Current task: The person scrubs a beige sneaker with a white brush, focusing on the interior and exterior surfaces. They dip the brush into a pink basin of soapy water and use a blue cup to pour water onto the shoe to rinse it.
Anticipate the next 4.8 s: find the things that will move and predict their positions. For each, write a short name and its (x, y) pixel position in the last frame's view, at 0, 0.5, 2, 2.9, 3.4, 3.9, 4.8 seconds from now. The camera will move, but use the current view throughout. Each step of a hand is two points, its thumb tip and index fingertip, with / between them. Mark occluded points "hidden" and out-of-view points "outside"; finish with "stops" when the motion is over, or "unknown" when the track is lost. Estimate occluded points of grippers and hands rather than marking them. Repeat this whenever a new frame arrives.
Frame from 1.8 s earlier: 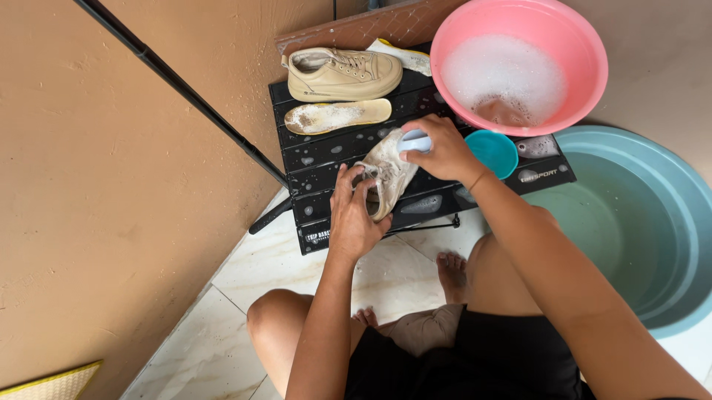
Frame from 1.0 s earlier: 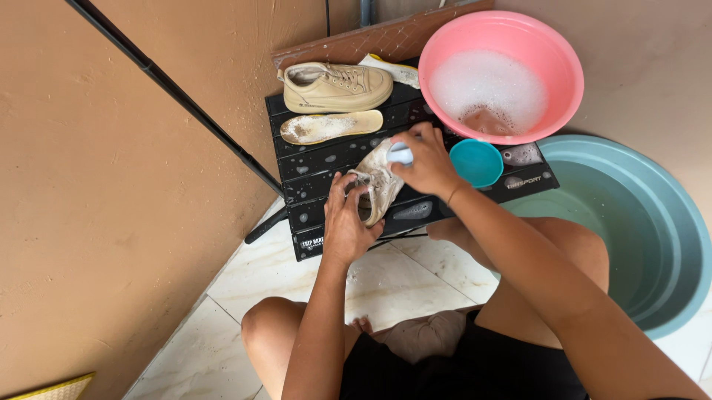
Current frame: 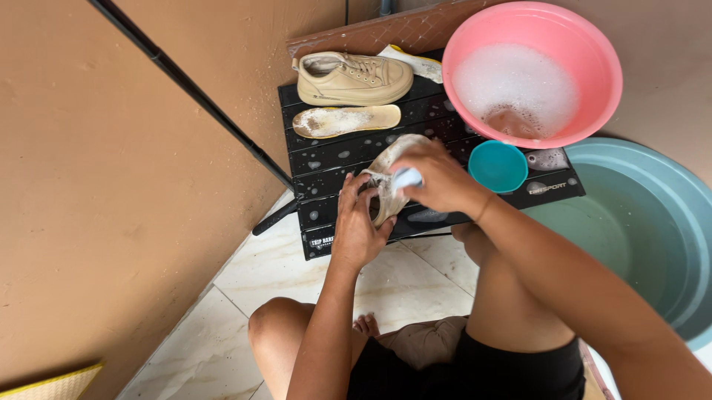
white and pale blue scrub brush: (406, 179) (403, 189) (407, 174) (413, 169) (403, 184) (404, 189) (395, 199)
left hand: (393, 220)/(378, 194) (394, 220)/(379, 195) (396, 223)/(382, 194) (394, 219)/(384, 195) (393, 217)/(384, 198) (394, 220)/(382, 194) (389, 235)/(380, 196)
right hand: (400, 192)/(389, 173) (396, 208)/(385, 182) (400, 188)/(389, 166) (404, 187)/(394, 167) (395, 205)/(393, 177) (397, 209)/(386, 178) (392, 211)/(382, 193)

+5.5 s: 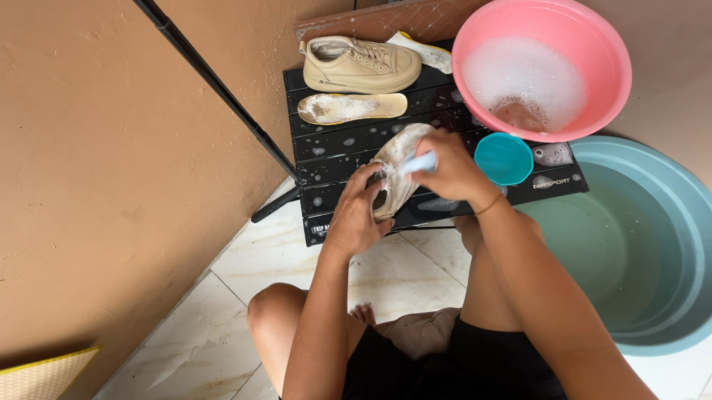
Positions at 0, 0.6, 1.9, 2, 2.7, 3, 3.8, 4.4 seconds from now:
white and pale blue scrub brush: (418, 164) (412, 176) (403, 192) (401, 211) (410, 167) (417, 162) (435, 144) (425, 158)
right hand: (412, 179)/(419, 161) (402, 192)/(405, 171) (396, 211)/(400, 187) (398, 231)/(399, 210) (401, 189)/(411, 171) (406, 176)/(417, 156) (424, 157)/(435, 141) (415, 173)/(421, 153)

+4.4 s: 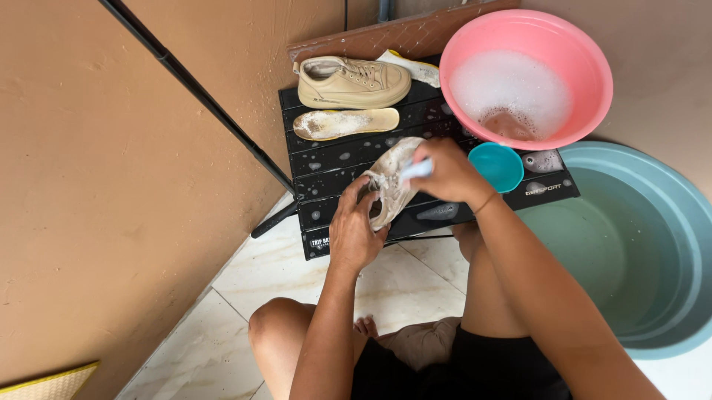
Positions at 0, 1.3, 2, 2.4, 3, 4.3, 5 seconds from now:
soapy beige sneaker: (393, 182) (393, 181) (384, 199) (378, 190) (383, 192) (384, 178) (384, 178)
white and pale blue scrub brush: (417, 170) (490, 118) (402, 172) (394, 198) (402, 182) (392, 202) (399, 200)
left hand: (387, 226)/(377, 197) (381, 211)/(373, 201) (372, 212)/(366, 202) (362, 208)/(355, 200) (376, 225)/(374, 192) (362, 210)/(368, 206) (378, 219)/(370, 211)
right hand: (408, 185)/(413, 165) (479, 127)/(493, 111) (392, 187)/(403, 165) (383, 219)/(392, 193) (395, 197)/(402, 177) (381, 217)/(393, 199) (389, 219)/(394, 198)

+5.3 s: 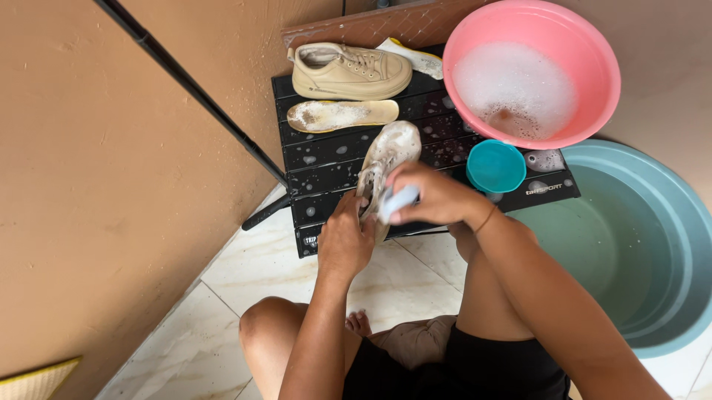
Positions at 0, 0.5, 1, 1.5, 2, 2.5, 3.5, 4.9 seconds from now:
soapy beige sneaker: (382, 173) (383, 173) (384, 179) (379, 167) (376, 177) (376, 175) (394, 159) (398, 153)
white and pale blue scrub brush: (398, 201) (398, 192) (417, 157) (399, 180) (379, 192) (394, 180) (391, 198) (386, 189)
left hand: (372, 218)/(368, 205) (370, 223)/(367, 208) (370, 218)/(366, 212) (372, 216)/(374, 205) (345, 208)/(353, 194) (359, 211)/(364, 201) (394, 226)/(363, 186) (385, 215)/(367, 169)
right hand: (391, 222)/(396, 200) (387, 210)/(394, 190) (400, 161)/(418, 153) (398, 200)/(394, 155) (379, 213)/(368, 174) (398, 199)/(386, 155) (388, 215)/(366, 175) (387, 206)/(368, 166)

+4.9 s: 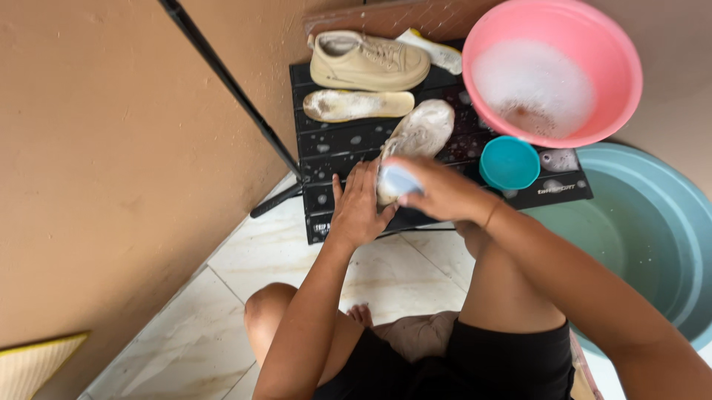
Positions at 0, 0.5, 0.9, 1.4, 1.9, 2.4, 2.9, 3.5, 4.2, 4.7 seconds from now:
white and pale blue scrub brush: (398, 180) (422, 144) (404, 170) (424, 150) (402, 177) (392, 195) (415, 158) (409, 156) (393, 177) (415, 167)
left hand: (395, 207)/(379, 160) (395, 205)/(377, 151) (390, 201)/(379, 164) (370, 182)/(371, 175) (365, 178)/(366, 176) (365, 180)/(365, 176) (368, 180)/(368, 174) (371, 185)/(374, 173) (373, 197)/(373, 174) (391, 204)/(383, 183)
right hand: (398, 197)/(381, 156) (423, 166)/(416, 122) (405, 189)/(392, 144) (425, 169)/(421, 125) (395, 195)/(391, 149) (382, 220)/(382, 169) (403, 174)/(409, 138) (389, 175)/(421, 131) (375, 196)/(388, 163) (397, 186)/(414, 154)

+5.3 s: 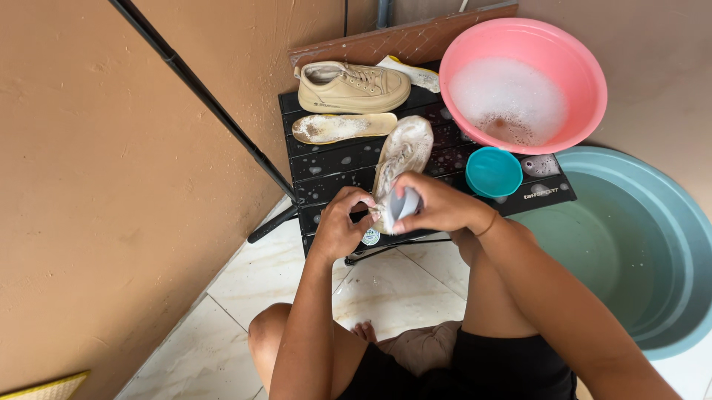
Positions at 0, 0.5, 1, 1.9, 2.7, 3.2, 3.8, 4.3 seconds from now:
white and pale blue scrub brush: (402, 206) (404, 212) (415, 184) (393, 187) (409, 176) (414, 190) (417, 181) (411, 201)
right hand: (395, 231)/(399, 196) (398, 239)/(403, 204) (403, 208)/(411, 173) (380, 208)/(391, 181) (401, 195)/(408, 169) (403, 215)/(408, 179) (407, 205)/(410, 170) (404, 228)/(406, 191)

